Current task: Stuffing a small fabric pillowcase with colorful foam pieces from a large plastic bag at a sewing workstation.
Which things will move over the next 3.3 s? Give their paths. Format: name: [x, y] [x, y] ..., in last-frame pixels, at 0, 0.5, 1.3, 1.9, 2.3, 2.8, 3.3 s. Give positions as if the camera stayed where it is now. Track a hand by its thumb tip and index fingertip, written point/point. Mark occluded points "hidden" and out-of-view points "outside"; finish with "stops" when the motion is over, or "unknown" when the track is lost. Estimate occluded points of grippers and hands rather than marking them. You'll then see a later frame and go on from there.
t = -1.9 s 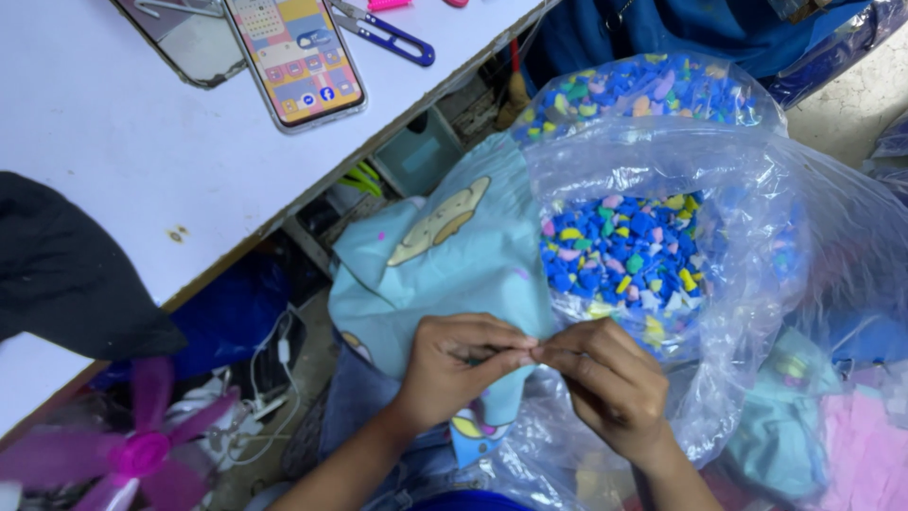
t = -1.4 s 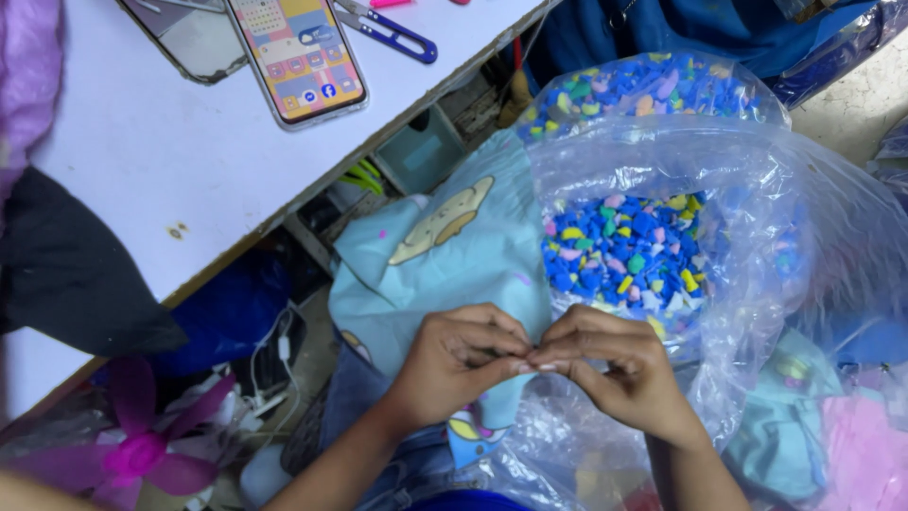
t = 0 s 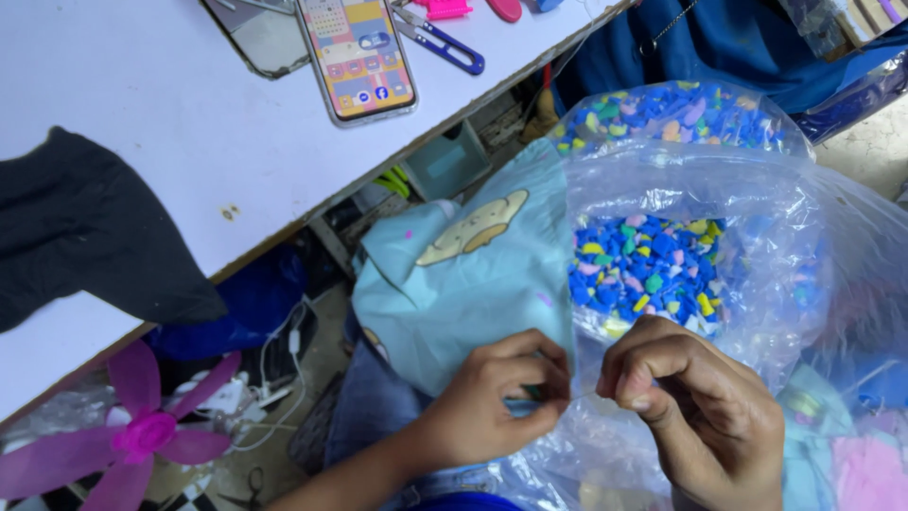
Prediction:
light blue cartoon-print pillowcase: [468, 284] [469, 268] [510, 303] [462, 299] [456, 308] [447, 301] [411, 312]
left hand: [563, 394]/[578, 389] [580, 338]/[553, 337] [514, 317]/[485, 317] [498, 363]/[494, 370] [483, 340]/[480, 354] [496, 349]/[496, 345] [581, 377]/[595, 368]
right hand: [638, 386]/[630, 400] [635, 377]/[669, 317] [629, 390]/[629, 403] [569, 386]/[570, 369] [563, 369]/[563, 377] [628, 347]/[621, 348] [599, 384]/[598, 382]

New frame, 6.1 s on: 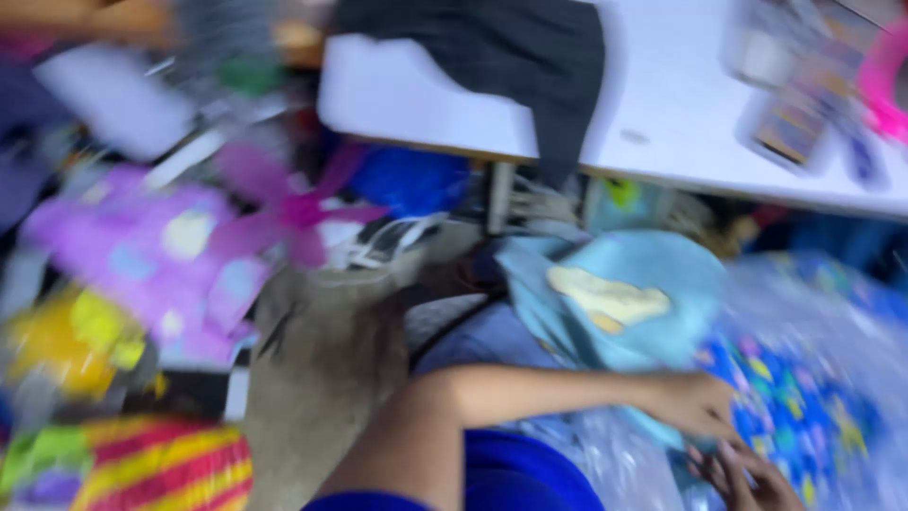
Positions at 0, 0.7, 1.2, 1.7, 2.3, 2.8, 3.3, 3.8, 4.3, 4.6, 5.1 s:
light blue cartoon-print pillowcase: [617, 312] [648, 254] [672, 246] [680, 243] [671, 243] [667, 241] [682, 240] stops
left hand: [735, 429]/[712, 429] [718, 332]/[728, 329] [729, 343]/[742, 342] [730, 337]/[738, 322] [714, 340]/[727, 320] [712, 344]/[730, 326] [735, 336]/[746, 336] [737, 339]/[750, 339] [738, 336]/[754, 337] [736, 335]/[752, 334] [742, 335]/[745, 325]
right hand: [715, 450]/[712, 455] [717, 354]/[714, 358] [720, 350]/[726, 350] [722, 349]/[733, 349] [711, 351]/[724, 350] [718, 366]/[723, 365] [715, 362]/[720, 363] [717, 360]/[724, 362] [723, 363]/[730, 366] [736, 369]/[742, 371] [728, 369]/[737, 372]

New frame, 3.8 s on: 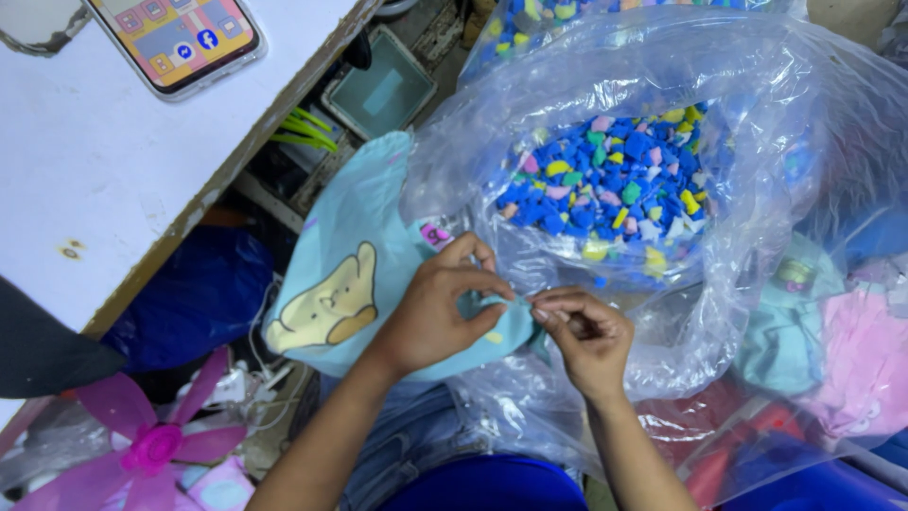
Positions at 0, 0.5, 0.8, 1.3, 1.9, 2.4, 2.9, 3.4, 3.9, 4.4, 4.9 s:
sewing needle with white thread: [528, 298] hidden hidden hidden hidden [578, 285] [566, 289] [577, 285] [590, 281] [604, 277] [582, 237]
left hand: [503, 308]/[511, 298] [499, 310]/[505, 305] [496, 312]/[500, 306] [497, 311]/[489, 298] [508, 317]/[496, 292] [510, 318]/[504, 306] [504, 314]/[513, 300] [509, 318]/[511, 308] [508, 324]/[508, 321] [497, 307]/[512, 297] [497, 303]/[511, 304]
right hand: [530, 311]/[537, 306] [539, 305]/[546, 300] [553, 298]/[560, 291] [548, 303]/[558, 296] [550, 305]/[559, 301] [589, 290]/[597, 288] [575, 294]/[585, 294] [582, 315]/[595, 312] [621, 324]/[633, 331] [621, 280]/[631, 277] [598, 225]/[609, 226]

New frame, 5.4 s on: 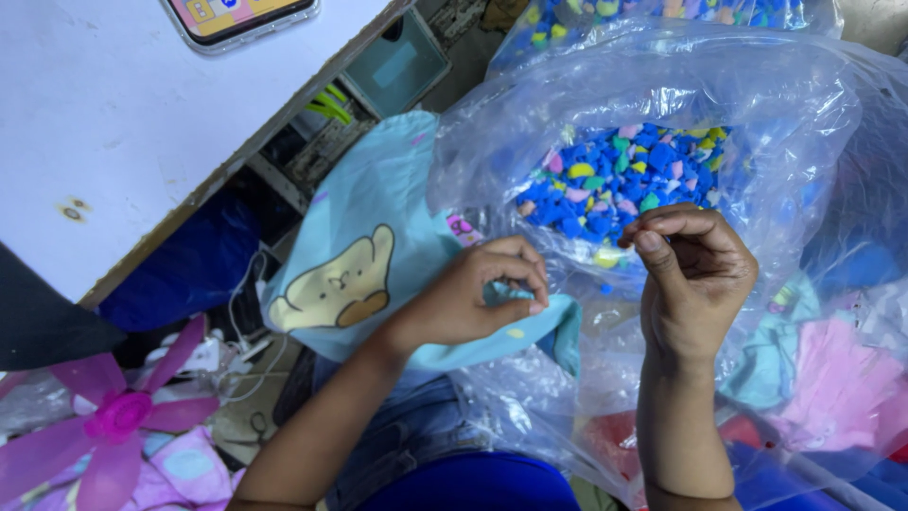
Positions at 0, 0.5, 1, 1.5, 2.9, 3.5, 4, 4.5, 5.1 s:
light blue cartoon-print pillowcase: [396, 260] [397, 261] [393, 265] [385, 263] [404, 257] [396, 262] [383, 324] [383, 324] [419, 233]
blue thread snips: hidden hidden outside outside [562, 281] [572, 262] outside outside outside
sewing needle with white thread: [627, 240] [584, 248] [543, 256] [503, 263] [525, 262] [498, 249] hidden hidden hidden
left hand: [546, 303]/[547, 306] [559, 314]/[561, 320] [540, 300]/[532, 279] [502, 281]/[511, 251] [529, 300]/[536, 231] [523, 301]/[530, 221] [154, 120]/[130, 45] [245, 210]/[280, 133] [339, 225]/[322, 195]
right hand: [640, 230]/[654, 232] [635, 273]/[644, 273] [576, 168]/[601, 134] outside [532, 293]/[573, 302] [537, 266]/[553, 271] outside [276, 117]/[231, 92] unknown

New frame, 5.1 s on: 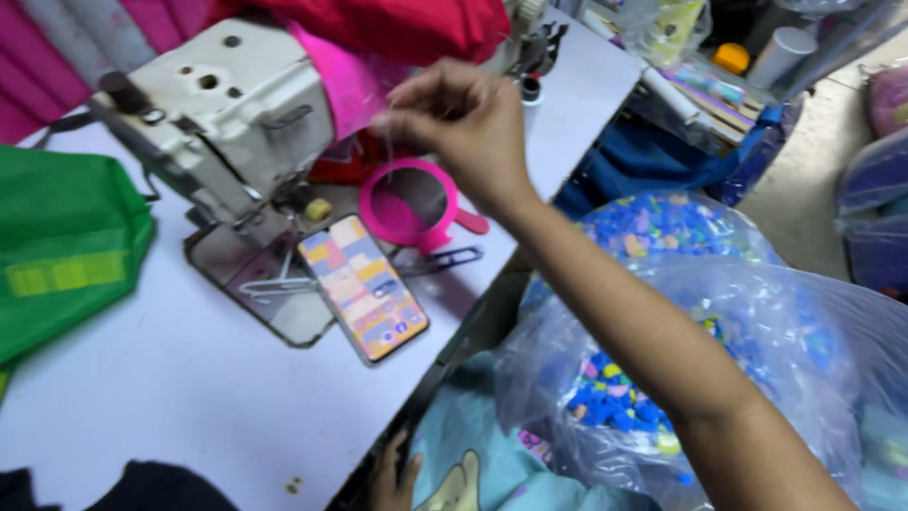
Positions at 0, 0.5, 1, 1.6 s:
sewing needle with white thread: [389, 125] [360, 76] [356, 95] [346, 83]
right hand: [371, 123]/[387, 111] [342, 61]/[351, 66] [334, 92]/[353, 91] [323, 79]/[325, 65]

